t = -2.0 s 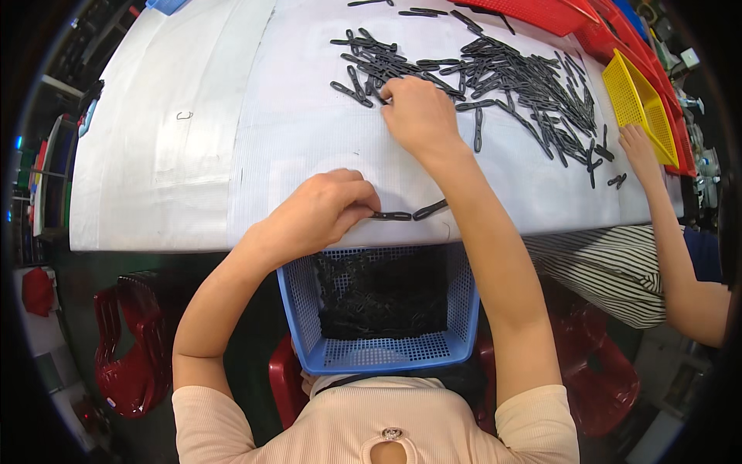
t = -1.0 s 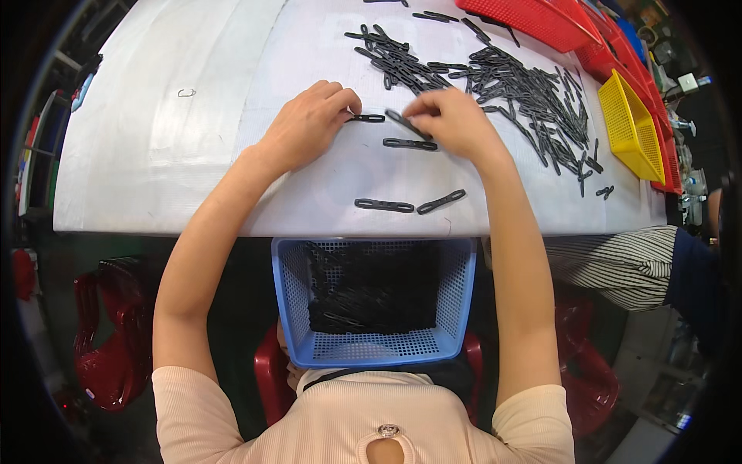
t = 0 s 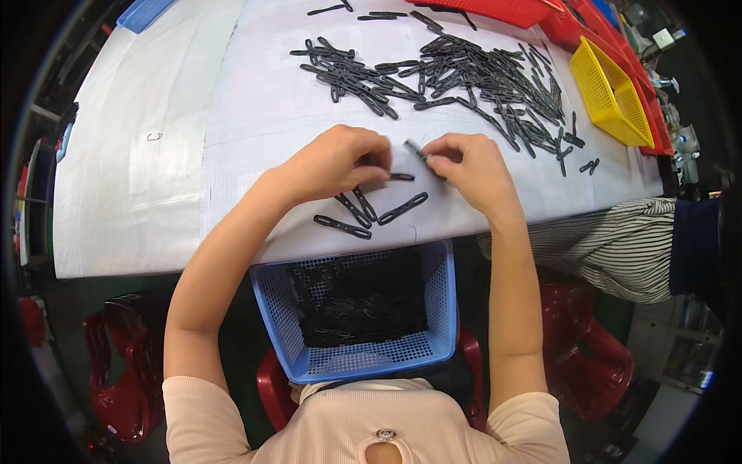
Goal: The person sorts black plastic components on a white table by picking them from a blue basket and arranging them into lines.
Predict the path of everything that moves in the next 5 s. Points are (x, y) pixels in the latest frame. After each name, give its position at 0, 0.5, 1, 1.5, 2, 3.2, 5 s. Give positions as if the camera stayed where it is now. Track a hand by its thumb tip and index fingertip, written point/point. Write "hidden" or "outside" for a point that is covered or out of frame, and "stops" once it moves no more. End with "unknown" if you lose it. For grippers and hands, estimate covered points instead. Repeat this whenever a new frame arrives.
black plastic strip: (392, 176) (358, 156) stops
black plastic strip: (436, 103) (427, 119) (420, 147) stops
black plastic strip: hidden hidden (407, 97) (378, 114) (368, 140) stops
left hand: (383, 175)/(379, 167) (394, 121)/(391, 113) (402, 102)/(403, 93) (364, 117)/(369, 111) (350, 118)/(350, 112) (336, 119)/(334, 117) (336, 109)/(341, 104)
right hand: (433, 159)/(431, 149) (440, 122)/(438, 122) (431, 95)/(428, 91) (417, 92)/(414, 87) (382, 89)/(383, 77) (391, 79)/(392, 71) (409, 80)/(410, 74)

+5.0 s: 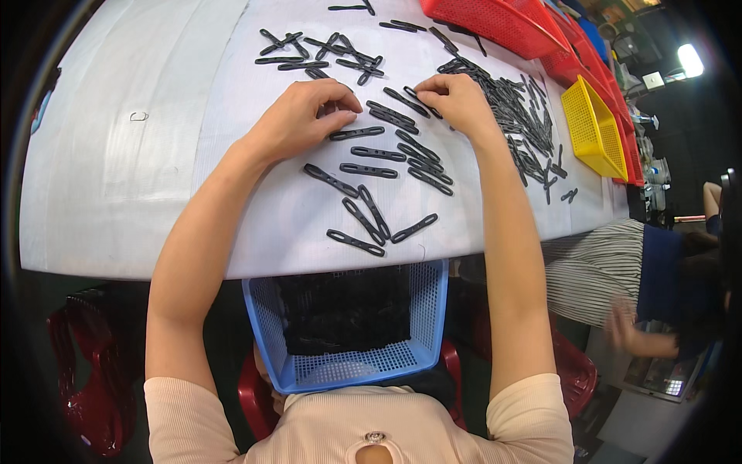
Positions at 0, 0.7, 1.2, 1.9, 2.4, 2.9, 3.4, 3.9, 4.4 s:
bunch of black plastic strips: (385, 174) (351, 244) hidden hidden hidden hidden hidden hidden hidden
bunch of black plastic strips: (320, 56) (320, 56) (320, 56) (373, 151) (372, 162) hidden hidden hidden hidden
black plastic strip: hidden hidden hidden hidden (396, 218) (419, 202) (386, 227) stops
black plastic strip: hidden hidden hidden hidden (353, 212) (329, 195) (334, 223) (318, 228) (318, 228)
black plastic strip: hidden hidden hidden hidden (360, 190) (360, 190) (360, 190) (359, 208) (360, 219)
left hand: (350, 116)/(354, 112) (349, 224)/(366, 203) (255, 77)/(252, 52) (391, 111)/(402, 104) (348, 239)/(348, 220) (307, 204)/(312, 189) (317, 227)/(314, 220) (292, 198)/(294, 189) (302, 159)/(303, 153)
right hand: (419, 96)/(420, 90) (360, 232)/(360, 223) (410, 200)/(410, 194) (396, 201)/(406, 179) (378, 223)/(388, 206) (420, 200)/(419, 190) (384, 225)/(392, 212) (375, 202)/(374, 193) (365, 179)/(372, 172)

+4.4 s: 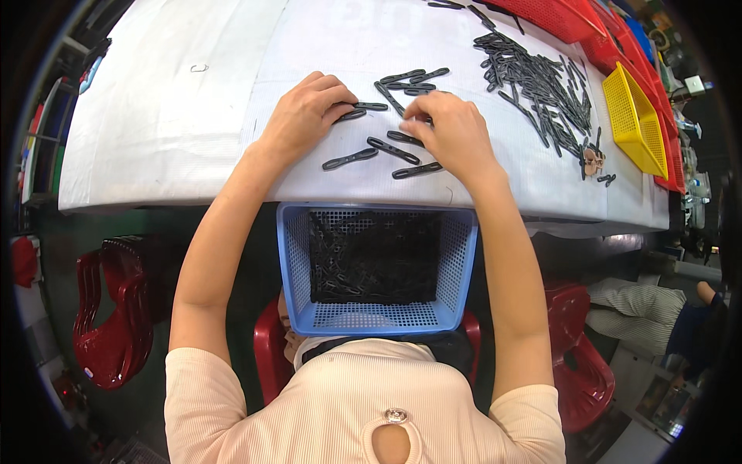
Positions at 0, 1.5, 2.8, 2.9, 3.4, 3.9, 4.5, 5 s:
black plastic strip: hidden hidden (428, 108) (428, 117) (430, 139) (430, 139) hidden hidden
black plastic strip: hidden (444, 77) (444, 77) (444, 77) (440, 86) (448, 119) hidden hidden
bunch of black plastic strips: hidden hidden hidden hidden hidden (396, 139) (394, 174) hidden
left hand: (347, 106)/(348, 101) (436, 111)/(437, 106) (378, 106)/(374, 105) (381, 99)/(378, 95) (388, 78)/(386, 77) (345, 76)/(348, 67) (375, 177)/(396, 150) (397, 57)/(404, 58)
right hand: (404, 129)/(412, 124) (455, 141)/(460, 137) (444, 115)/(449, 112) (443, 121)/(448, 116) (439, 88)/(442, 81) (453, 121)/(456, 111) (388, 194)/(408, 144) (511, 49)/(508, 36)

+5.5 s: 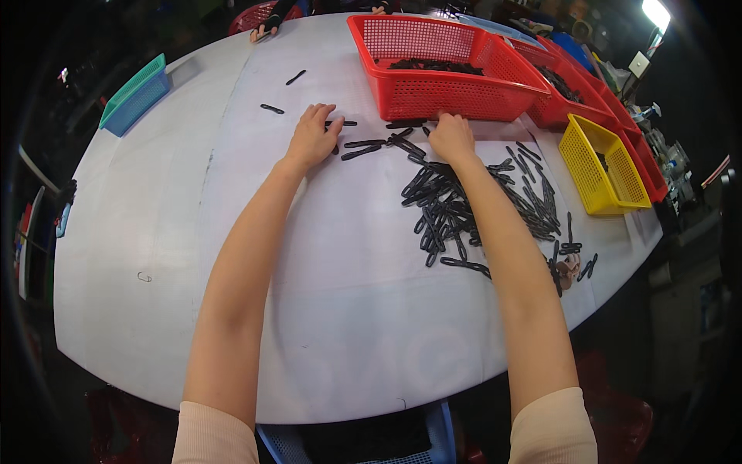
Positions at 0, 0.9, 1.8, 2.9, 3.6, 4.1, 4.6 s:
bunch of black plastic strips: (383, 137) (320, 283) (320, 275) hidden hidden hidden hidden
black plastic strip: hidden (270, 318) (308, 316) (314, 355) stops
black plastic strip: hidden hidden hidden (266, 314) (284, 346) (284, 346) hidden
black plastic strip: hidden hidden hidden (357, 246) (357, 246) (356, 247) (356, 272)
left hand: (340, 121)/(333, 109) (259, 280)/(267, 254) (296, 324)/(302, 312) (263, 318)/(260, 307) (296, 279)/(294, 271) (295, 262)/(292, 252) (306, 281)/(306, 273)
right hand: (435, 133)/(431, 122) (357, 270)/(339, 251) (364, 303)/(361, 296) (352, 309)/(354, 297) (363, 254)/(363, 246) (361, 252)/(360, 246) (369, 262)/(372, 256)

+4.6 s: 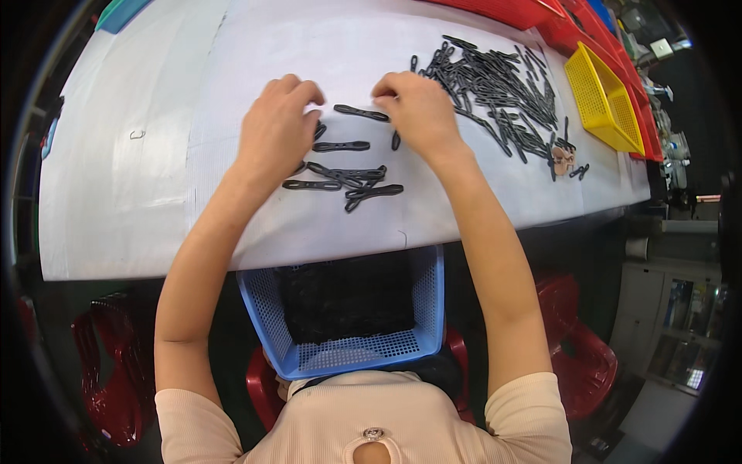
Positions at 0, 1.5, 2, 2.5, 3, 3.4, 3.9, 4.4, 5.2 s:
bunch of black plastic strips: hidden (358, 162) (316, 197) hidden hidden hidden hidden hidden hidden
bunch of black plastic strips: hidden hidden (461, 79) (461, 79) (450, 100) (331, 125) (341, 133) stops
black plastic strip: hidden hidden hidden hidden hidden hidden (353, 200) (359, 183) hidden
left hand: (312, 110)/(314, 102) (387, 95)/(392, 90) (300, 211)/(312, 168) (406, 70)/(409, 45) (432, 93)/(443, 84) (263, 136)/(275, 117) (282, 175)/(286, 162) (301, 195)/(309, 180) (298, 216)/(303, 207)
right hand: (376, 104)/(379, 100) (422, 156)/(424, 133) (310, 226)/(327, 169) (467, 171)/(509, 144) (408, 127)/(461, 86) (361, 155)/(354, 138) (364, 201)/(364, 193) (373, 161)/(374, 156) (350, 202)/(346, 193)

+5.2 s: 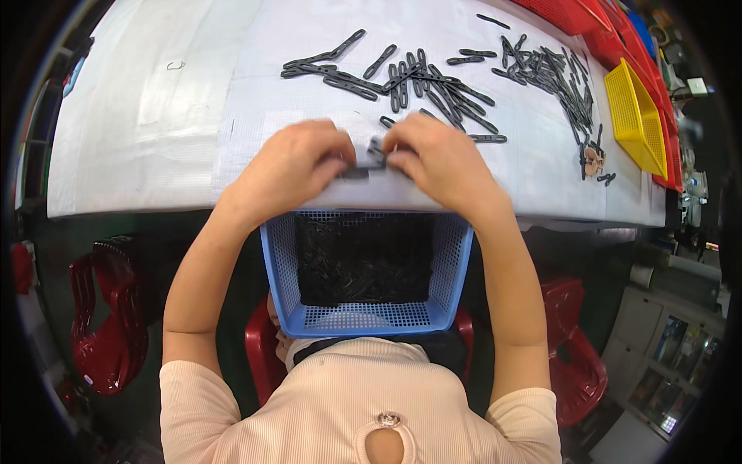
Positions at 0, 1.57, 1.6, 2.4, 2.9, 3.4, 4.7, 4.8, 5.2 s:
black plastic strip: hidden hidden hidden hidden hidden hidden (453, 138) (452, 138) (405, 145)
black plastic strip: hidden hidden hidden hidden hidden hidden (481, 145) (481, 143) (462, 169)
left hand: (339, 161)/(347, 152) (290, 88)/(293, 82) (285, 82)/(288, 76) (308, 98)/(305, 94) (400, 104)/(393, 84) (370, 91)/(368, 91) (441, 131)/(448, 120) (439, 133)/(442, 123) (403, 132)/(402, 126)
right hand: (395, 156)/(392, 147) (369, 42)/(364, 42) (368, 42)/(364, 42) (396, 68)/(395, 61) (416, 82)/(422, 68) (415, 97)/(427, 91) (489, 152)/(490, 142) (488, 148)/(492, 143) (471, 159)/(474, 152)

